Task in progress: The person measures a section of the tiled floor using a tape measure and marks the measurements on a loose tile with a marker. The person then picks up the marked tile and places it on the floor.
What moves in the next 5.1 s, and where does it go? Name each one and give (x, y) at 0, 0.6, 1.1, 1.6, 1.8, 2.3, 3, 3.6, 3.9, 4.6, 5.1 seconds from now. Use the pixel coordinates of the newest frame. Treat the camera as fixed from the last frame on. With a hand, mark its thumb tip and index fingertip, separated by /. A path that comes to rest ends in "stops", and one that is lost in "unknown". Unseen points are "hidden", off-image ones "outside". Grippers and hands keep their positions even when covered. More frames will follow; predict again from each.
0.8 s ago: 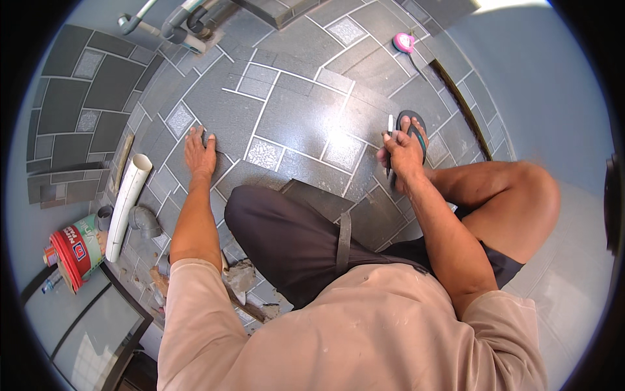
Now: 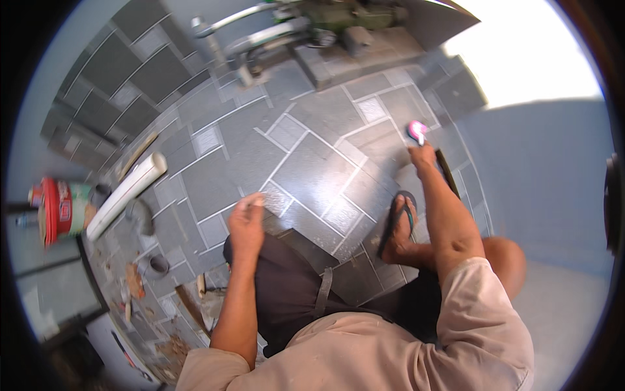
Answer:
pink tape measure: (417, 130) (378, 131) (278, 195) (276, 214) (273, 221) (288, 225) (379, 173) (384, 125) (393, 94) (377, 107) (377, 107)
black marker with white cap: (421, 141) (382, 129) (329, 176) (334, 200) (342, 203) (323, 217) (394, 182) (400, 132) (409, 100) (405, 127) (405, 127)
loose gray patterned tile: (308, 173) (308, 173) (308, 173) (308, 173) (308, 173) (308, 173) (308, 173) (313, 173) (325, 154) (313, 175) (314, 174)
left hand: (266, 197)/(267, 193) (291, 192)/(293, 191) (273, 179)/(279, 172) (270, 190)/(280, 186) (259, 188)/(276, 194) (286, 198)/(289, 202) (270, 194)/(276, 198) (279, 206)/(279, 211) (294, 187)/(292, 191) (302, 210)/(294, 224) (287, 222)/(291, 237)
right hand: (421, 145)/(429, 140) (374, 138)/(379, 121) (330, 166)/(325, 167) (335, 179)/(331, 170) (333, 185)/(331, 179) (298, 221)/(309, 215) (379, 168)/(376, 177) (384, 120)/(389, 124) (396, 85)/(400, 90) (355, 144)/(357, 142) (352, 126)/(361, 140)

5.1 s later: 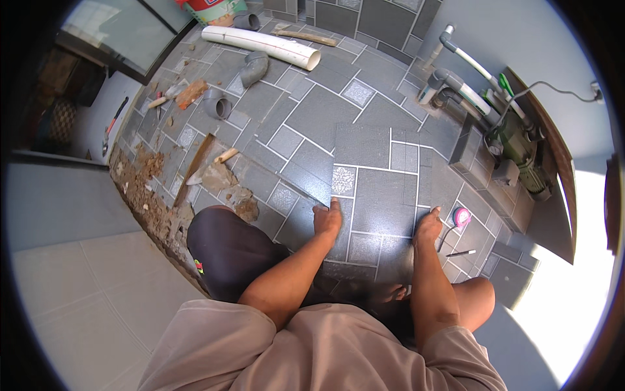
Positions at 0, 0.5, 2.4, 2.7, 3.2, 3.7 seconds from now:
loose gray patterned tile: (378, 195) (272, 162) (236, 194) (246, 189) (249, 184) (277, 181)
loose gray patterned tile: (317, 127) (317, 127) (317, 127) (317, 127) (330, 132) (326, 122)
left hand: (332, 198)/(317, 209) (246, 207)/(264, 199) (249, 186)/(261, 189) (263, 177)/(273, 184) (268, 180)/(277, 184) (261, 175)/(279, 180)
right hand: (438, 204)/(428, 218) (373, 137)/(367, 149) (384, 79)/(393, 85) (388, 80)/(398, 84) (393, 91)/(404, 93) (392, 82)/(404, 91)

